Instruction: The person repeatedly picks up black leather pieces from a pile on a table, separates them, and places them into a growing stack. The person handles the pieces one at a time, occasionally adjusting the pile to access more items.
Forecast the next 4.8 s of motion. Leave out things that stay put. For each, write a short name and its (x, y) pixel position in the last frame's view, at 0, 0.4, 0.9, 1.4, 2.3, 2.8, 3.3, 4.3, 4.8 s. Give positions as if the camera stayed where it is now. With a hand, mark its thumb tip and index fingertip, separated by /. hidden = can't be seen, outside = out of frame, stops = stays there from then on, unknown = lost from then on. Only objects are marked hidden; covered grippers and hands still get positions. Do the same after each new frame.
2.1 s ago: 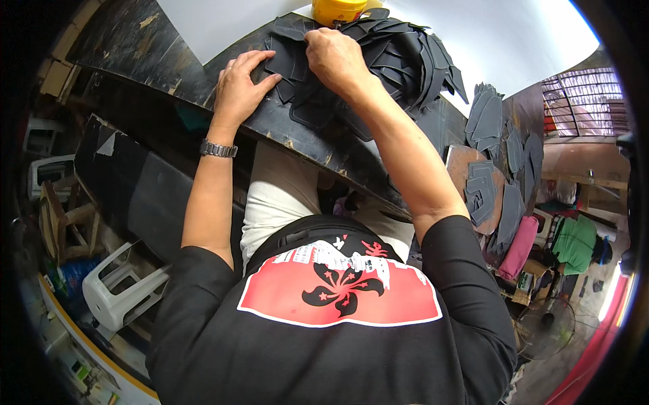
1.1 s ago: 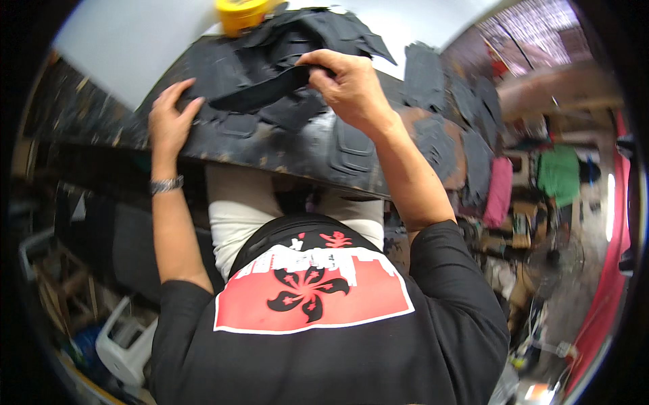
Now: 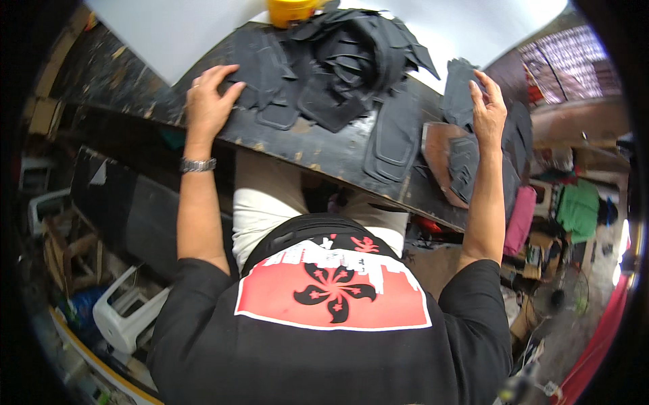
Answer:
small black leather piece: (247, 98) (254, 95) (272, 85) (516, 112) hidden hidden hidden hidden hidden
pointed black leather panel: (253, 66) (253, 66) (253, 66) (253, 66) (253, 66) (248, 50) (452, 53) (457, 142) (460, 87)
left hand: (240, 85)/(233, 67) (243, 84)/(231, 61) (235, 83)/(230, 64) (229, 84)/(225, 67) (240, 84)/(225, 56) (236, 85)/(226, 55) (233, 84)/(227, 63) stops
right hand: (470, 85)/(473, 74) (262, 106)/(257, 75) (281, 82)/(278, 74) (519, 106)/(520, 104) (319, 69)/(315, 59) (248, 86)/(254, 76) (479, 68)/(474, 56) (460, 125)/(468, 129) (472, 78)/(485, 74)

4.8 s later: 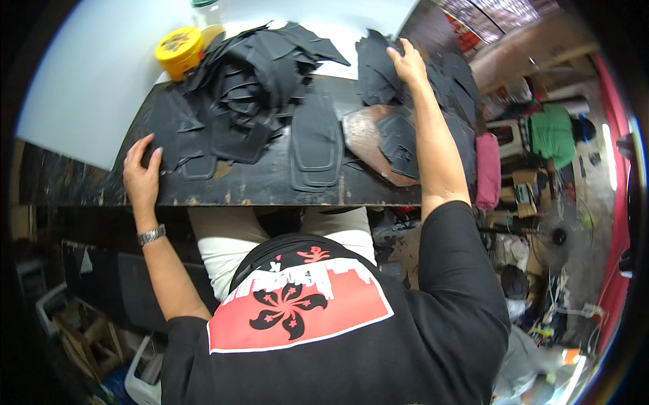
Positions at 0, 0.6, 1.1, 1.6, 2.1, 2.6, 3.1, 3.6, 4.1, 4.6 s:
pointed black leather panel: (379, 63) (361, 68) (361, 68) hidden hidden hidden hidden hidden hidden hidden
pointed black leather panel: (165, 127) (165, 127) (162, 127) (367, 33) (369, 62) (381, 66) stops
curved black leather strip: hidden hidden hidden (180, 114) (180, 114) (171, 112) (201, 137) (462, 73) (453, 81) (453, 81)
right hand: (388, 48)/(402, 40) (209, 109)/(202, 92) (171, 127)/(162, 117) (388, 38)/(385, 27) (352, 47)/(362, 33) (187, 133)/(182, 123) (229, 128)/(217, 121) (450, 73)/(452, 65) (415, 60)/(425, 55) (180, 151)/(172, 121)

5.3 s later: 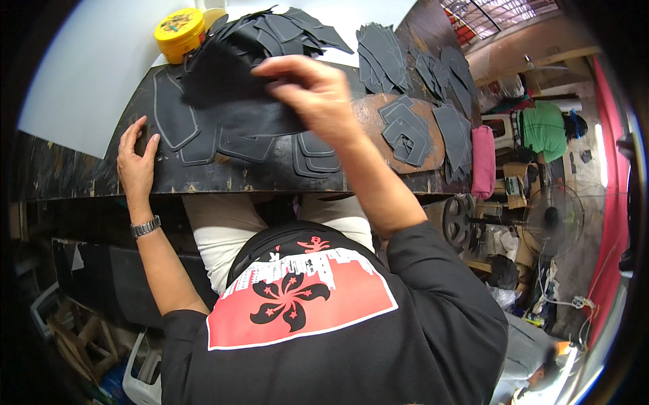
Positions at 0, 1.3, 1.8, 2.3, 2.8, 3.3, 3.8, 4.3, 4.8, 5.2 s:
wide black leather panel: (238, 96) hidden (447, 136) stops
bottle-shaped black leather piece: (174, 109) (174, 109) (168, 103) (199, 104) (315, 124) (307, 123) stops
small notched black leather piece: hidden hidden hidden (167, 98) (167, 98) (171, 90) (178, 106) (420, 73) (398, 108) (404, 136)
left hand: (154, 137)/(143, 117) (160, 134)/(148, 116) (163, 134)/(152, 117) (157, 132)/(148, 117) (163, 133)/(153, 120) (176, 134)/(160, 118) (185, 119)/(170, 101) (190, 117)/(176, 107) (187, 122)/(176, 109) (178, 116)/(170, 112)
right hand: (275, 91)/(262, 77) (427, 88)/(431, 75) (170, 123)/(175, 90) (209, 92)/(199, 60) (324, 126)/(331, 104) (189, 108)/(183, 99) (214, 93)/(198, 83) (424, 76)/(417, 65) (407, 102)/(402, 94) (418, 131)/(409, 124)

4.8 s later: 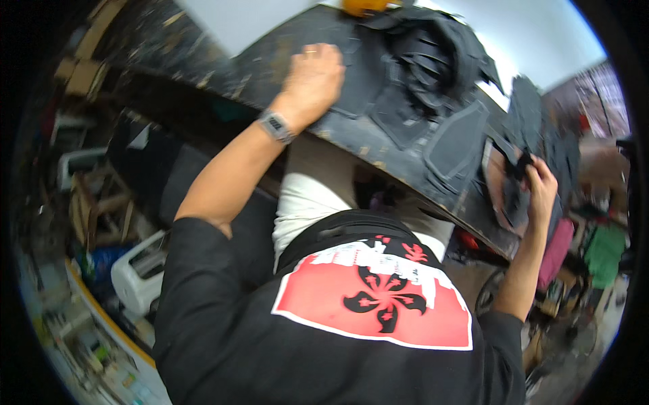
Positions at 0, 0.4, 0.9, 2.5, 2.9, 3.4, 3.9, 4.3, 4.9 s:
small notched black leather piece: (519, 167) (515, 195) (516, 185) (516, 189) (516, 189) (516, 189) (516, 189) (516, 189) hidden
small black leather tab: hidden (337, 52) (355, 41) (546, 139) hidden hidden hidden hidden hidden
long black leather tongue piece: (359, 79) (359, 79) (359, 79) (359, 79) (359, 79) (354, 76) (477, 138) (472, 141) (472, 141)
U-shaped black leather piece: (401, 117) (401, 117) (401, 117) (401, 117) (401, 117) (401, 117) (401, 117) (401, 117) (477, 152)
left hand: (337, 71)/(331, 54) (331, 61)/(324, 53) (336, 64)/(336, 51) (298, 74)/(297, 60) (331, 76)/(323, 63) (341, 88)/(327, 54) (340, 89)/(334, 64) (338, 87)/(332, 63) (333, 86)/(327, 62)
right hand: (528, 165)/(526, 155) (525, 196)/(521, 186) (512, 204)/(506, 197) (544, 146)/(553, 140) (479, 78)/(476, 64) (351, 63)/(360, 54) (488, 131)/(491, 132) (446, 129)/(464, 116) (501, 163)/(501, 148)

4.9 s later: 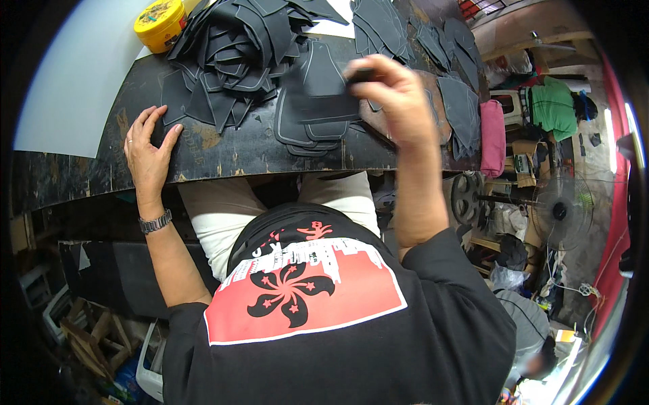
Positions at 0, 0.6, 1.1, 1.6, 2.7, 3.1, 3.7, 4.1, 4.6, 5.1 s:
U-shaped black leather piece: (322, 99) (403, 99) stops
wide black leather panel: hidden hidden hidden (258, 10) (278, 35) (462, 103) (460, 100) (468, 106) stops
pointed black leather panel: hidden hidden hidden hidden (261, 11) (261, 11) (261, 11) (261, 11) (259, 8) (377, 5)
left hand: (177, 126)/(163, 108) (181, 114)/(157, 104) (185, 101)/(178, 95) (240, 40)/outside (241, 59)/(230, 24) (236, 56)/(230, 23) (206, 46)/(203, 30) (173, 86)/(159, 70) (175, 86)/(159, 70) unknown
right hand: (357, 92)/(349, 78) (298, 101)/(291, 78) (243, 147)/(235, 127) (262, 58)/(265, 51) (331, 30)/(328, 19) (484, 90)/(484, 83) (449, 120)/(454, 109) (376, 37)/(377, 31) (264, 19)/(286, 15) (385, 11)/(392, 6)

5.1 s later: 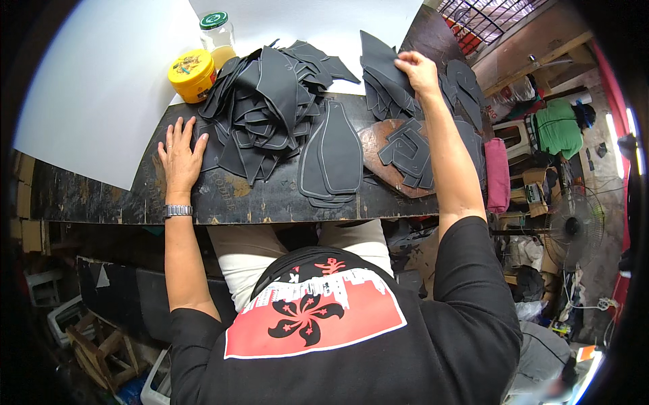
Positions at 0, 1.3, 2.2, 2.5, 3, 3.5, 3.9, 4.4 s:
pointed black leather panel: (383, 61) (392, 77) stops
pointed black leather panel: (340, 70) (372, 55) (380, 69) stops
wide black leather panel: (307, 59) (307, 59) (310, 60) (310, 59) (377, 58) (460, 108) (465, 152) hidden
U-shaped black leather piece: hidden hidden hidden hidden (351, 86) (369, 100) stops
right hand: (391, 64)/(396, 58) (398, 60)/(394, 54) (316, 55)/(331, 51) (310, 59)/(323, 53) (390, 65)/(396, 61) (475, 107)/(480, 102) (472, 130)/(481, 125) (415, 105)/(423, 90)

